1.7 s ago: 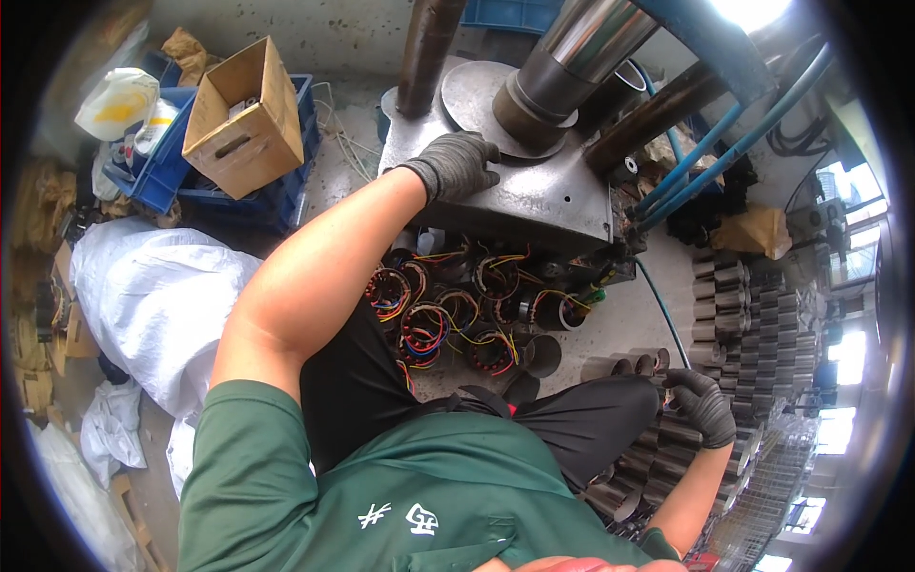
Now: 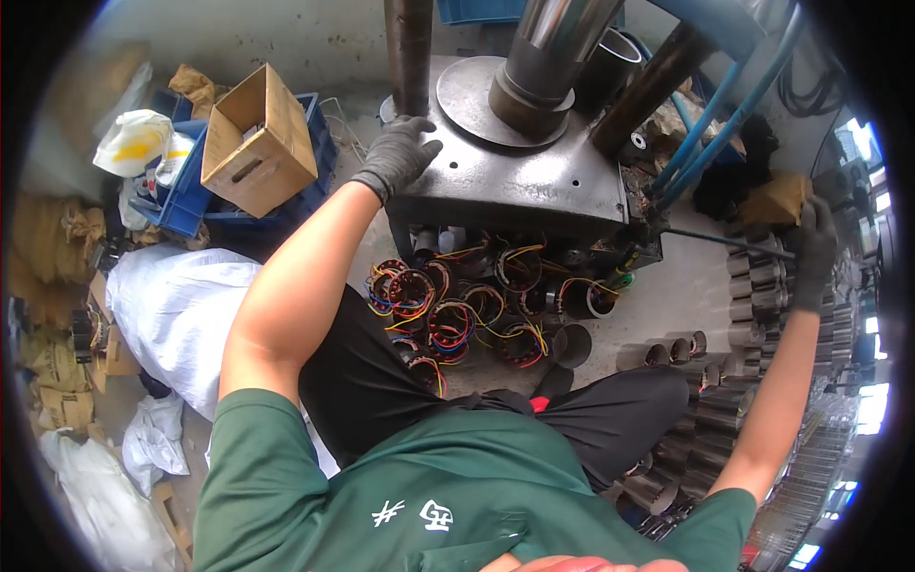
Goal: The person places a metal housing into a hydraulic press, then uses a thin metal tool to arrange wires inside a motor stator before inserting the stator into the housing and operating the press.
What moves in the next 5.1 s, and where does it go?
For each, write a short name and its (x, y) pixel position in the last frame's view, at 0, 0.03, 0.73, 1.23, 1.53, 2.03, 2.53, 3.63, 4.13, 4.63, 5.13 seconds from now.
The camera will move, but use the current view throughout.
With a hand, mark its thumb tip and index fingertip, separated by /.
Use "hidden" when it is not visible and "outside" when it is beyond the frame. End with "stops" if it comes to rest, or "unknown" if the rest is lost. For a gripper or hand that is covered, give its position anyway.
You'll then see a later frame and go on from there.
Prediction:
blue press lever with chrome knob: (736, 243) (738, 240) (729, 226) (733, 229) (732, 230) (734, 245) (707, 288) hidden (707, 294) stops
shiny steel tube housing: (562, 26) (562, 26) (562, 26) (562, 26) (562, 26) (562, 26) (562, 26) (601, 52) (612, 219) (574, 219) (582, 235)
dark grey metal sleeve: (538, 74) (538, 74) (538, 74) (538, 74) (538, 74) (538, 74) (538, 74) (534, 76) (541, 104) (547, 129) (552, 152)
left hand: (441, 144)/(431, 126) (440, 147)/(428, 128) (528, 238)/(546, 200) (539, 180)/(540, 152) (543, 176)/(535, 156) (542, 201)/(534, 178) (558, 195)/(551, 164) (525, 217)/(530, 201) (497, 153)/(503, 138) (598, 139)/(574, 128) (600, 132)/(573, 119)
right hand: (810, 217)/(806, 199) (808, 210)/(804, 191) (786, 167)/(791, 170) (784, 169)/(790, 177) (784, 172)/(790, 180) (792, 207)/(795, 208) (731, 324)/(743, 305) (570, 54)/(568, 53) (614, 240)/(601, 223) (598, 248)/(580, 241) (625, 267)/(609, 262)

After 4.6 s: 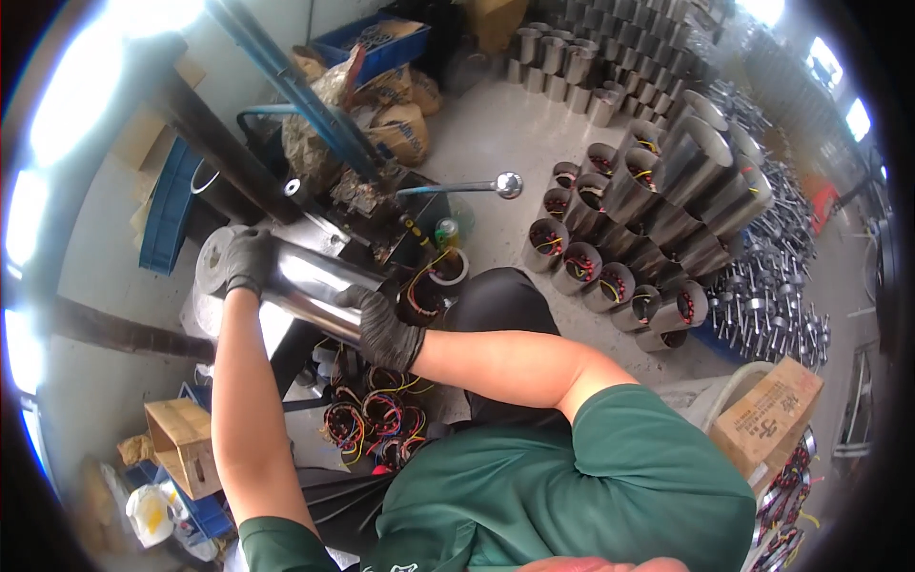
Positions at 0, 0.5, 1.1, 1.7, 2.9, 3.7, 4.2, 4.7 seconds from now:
shiny steel tube housing: (317, 293) (337, 291) (398, 322) (570, 219) hidden hidden hidden hidden
dark grey metal sleeve: (251, 265) (276, 266) (316, 266) (283, 274) (310, 260) (253, 273) (198, 240) (200, 232)
left hand: (273, 229)/(264, 237) (276, 216)/(263, 229) (263, 221)/(253, 229) (237, 226)/(231, 237) (251, 228)/(242, 227) (256, 257)/(288, 258) (225, 249)/(241, 238) (308, 390)/(298, 374)
right hand: (341, 293)/(333, 302) (369, 276)/(364, 284) (427, 308)/(397, 304) (574, 206)/(569, 206) (534, 248)/(523, 229) (283, 275)/(272, 264) (235, 187)/(233, 199) (180, 213)/(188, 216)

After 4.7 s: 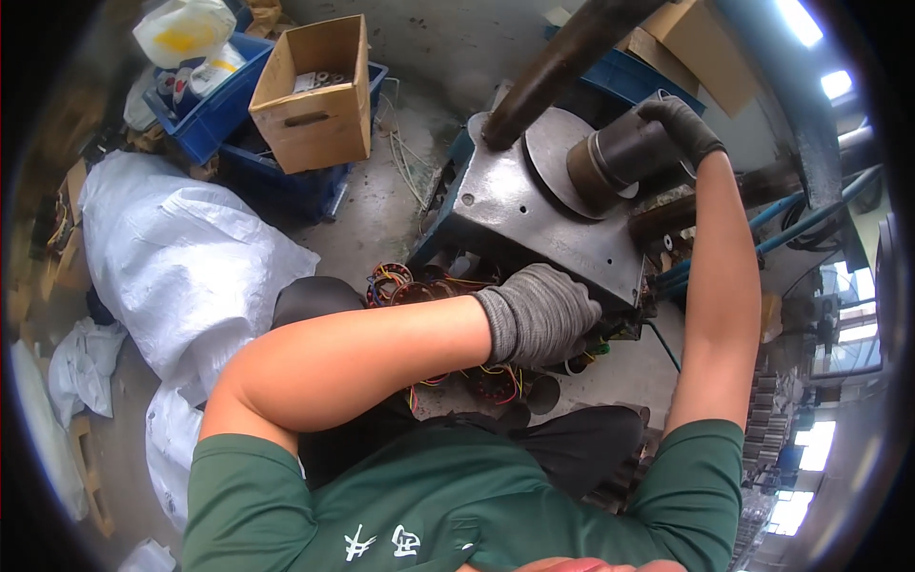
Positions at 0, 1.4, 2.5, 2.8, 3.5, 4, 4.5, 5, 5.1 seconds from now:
motor stator with red coils and lead wires: hidden hidden (609, 269) (608, 275) (610, 281) (634, 290) (607, 286) stops
left hand: (572, 342)/(568, 315) (563, 273)/(545, 256) (564, 316)/(568, 302) (577, 264)/(578, 227) (588, 262)/(583, 254) (601, 325)/(619, 292) (587, 274)/(603, 243) (598, 284)/(613, 266) (605, 282)/(619, 268)
right hand: (643, 110)/(636, 117) (447, 328)/(444, 300) (601, 291)/(598, 281) (603, 298)/(602, 284) (597, 302)/(612, 289) (613, 310)/(613, 295) (596, 308)/(603, 291) stops

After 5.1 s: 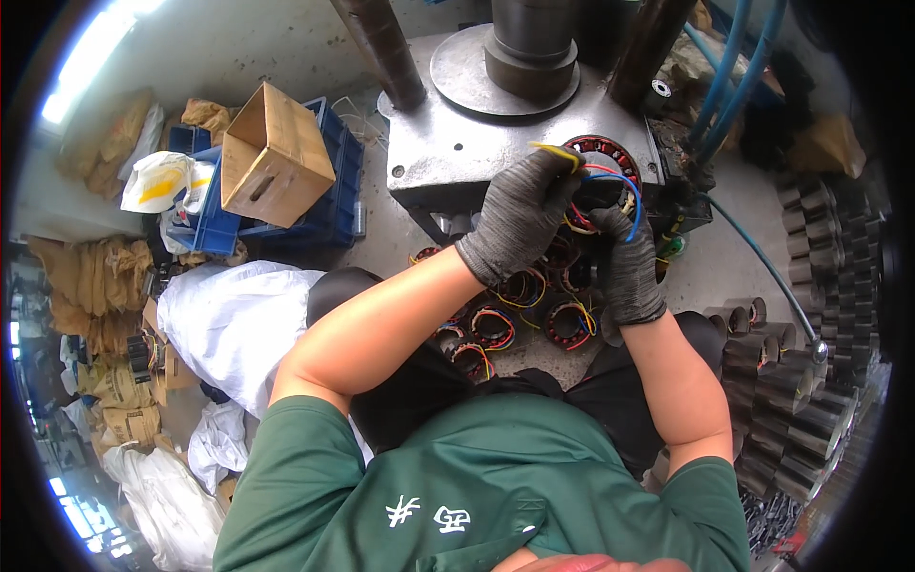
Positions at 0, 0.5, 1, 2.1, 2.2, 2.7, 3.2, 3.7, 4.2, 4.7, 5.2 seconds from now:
motor stator with red coils and lead wires: (595, 179) (588, 184) (574, 199) (494, 136) (486, 132) (472, 145) (465, 143) (469, 149) stops
thin metal rod tool: hidden hidden hidden hidden hidden (633, 160) (600, 216) (560, 223) (551, 223) (571, 220) (566, 234)
left hand: (575, 177)/(580, 152) (575, 190)/(589, 166) (570, 205)/(585, 172) (504, 157)/(489, 132) (498, 149)/(481, 128) (478, 155)/(461, 131) (434, 159)/(445, 153) (444, 167)/(451, 165) (445, 176)/(462, 175) (454, 172)/(461, 134) (447, 173)/(470, 155)
right hand: (596, 210)/(591, 185) (582, 216)/(583, 184) (611, 197)/(571, 181) (638, 141)/(653, 116) (645, 145)/(660, 121) (635, 160)/(626, 143) (653, 209)/(603, 199) (582, 243)/(564, 222) (581, 241)/(558, 223) (594, 223)/(562, 211) (582, 246)/(559, 230)

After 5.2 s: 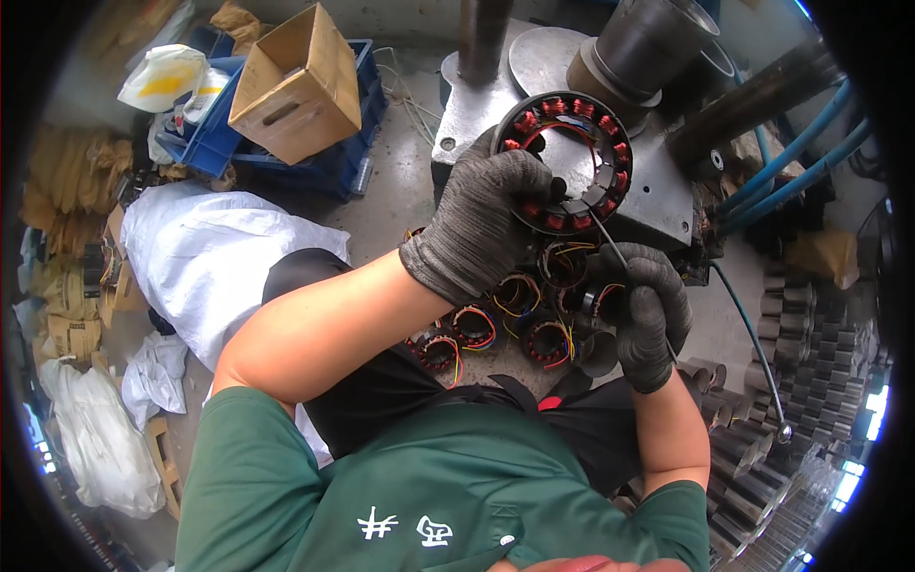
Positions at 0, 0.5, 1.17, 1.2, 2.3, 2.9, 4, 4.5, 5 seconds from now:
motor stator with red coils and lead wires: (562, 163) (569, 167) (568, 176) (566, 174) (584, 189) (566, 182) (570, 185) (568, 190) (589, 186)
thin metal rod tool: (631, 276) (621, 281) (614, 294) (616, 295) (599, 295) (613, 285) (612, 297) (617, 304) (619, 295)
left hand: (536, 171)/(557, 160) (558, 187)/(565, 151) (561, 185)/(567, 145) (556, 184)/(567, 145) (581, 226)/(561, 169) (548, 203)/(563, 154) (560, 196)/(568, 155) (551, 210)/(573, 173) (579, 223)/(567, 165)
right hand: (642, 292)/(626, 270) (618, 288)/(613, 268) (607, 295)/(605, 278) (611, 295)/(607, 278) (582, 280)/(574, 263) (600, 290)/(601, 276) (600, 289)/(601, 270) (599, 296)/(599, 282) (615, 290)/(605, 277)

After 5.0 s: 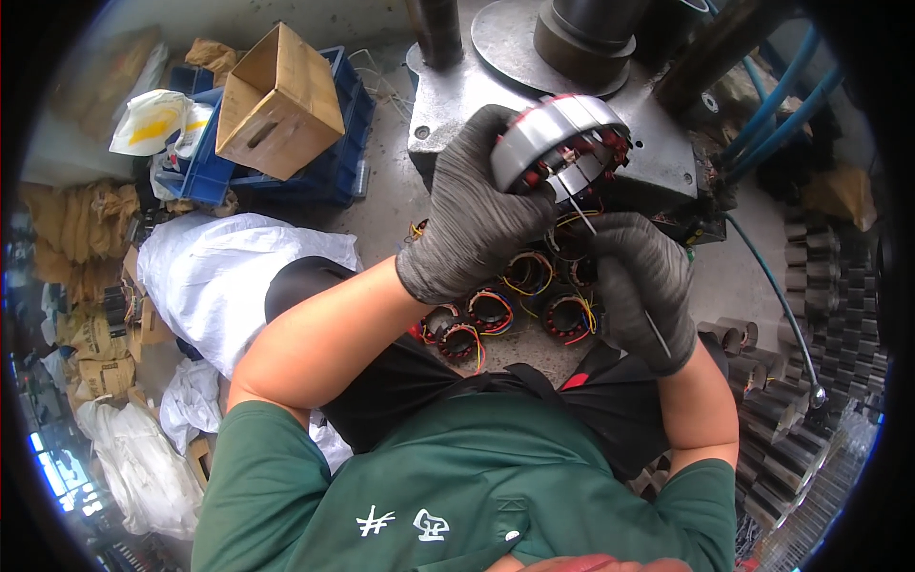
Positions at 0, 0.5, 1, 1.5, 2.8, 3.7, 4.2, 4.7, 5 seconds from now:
motor stator with red coils and lead wires: (560, 147) (565, 155) (566, 160) (567, 160) (536, 144) (539, 128) (546, 136) (548, 138) (581, 153)
thin metal rod tool: (612, 260) (627, 257) (618, 261) (628, 239) (653, 235) (637, 246) (635, 260) (634, 252) (628, 259)
left hand: (556, 188)/(534, 130) (555, 196)/(542, 135) (559, 197)/(545, 138) (569, 197)/(541, 145) (519, 155)/(540, 113) (521, 151)/(537, 106) (531, 163)/(540, 103) (534, 162)/(546, 100) (581, 202)/(551, 135)
right hand: (607, 255)/(594, 242) (617, 255)/(608, 238) (606, 255)/(601, 238) (624, 230)/(603, 219) (657, 230)/(632, 212) (632, 246)/(617, 229) (625, 264)/(614, 241) (627, 253)/(617, 237) (615, 258)/(608, 242)

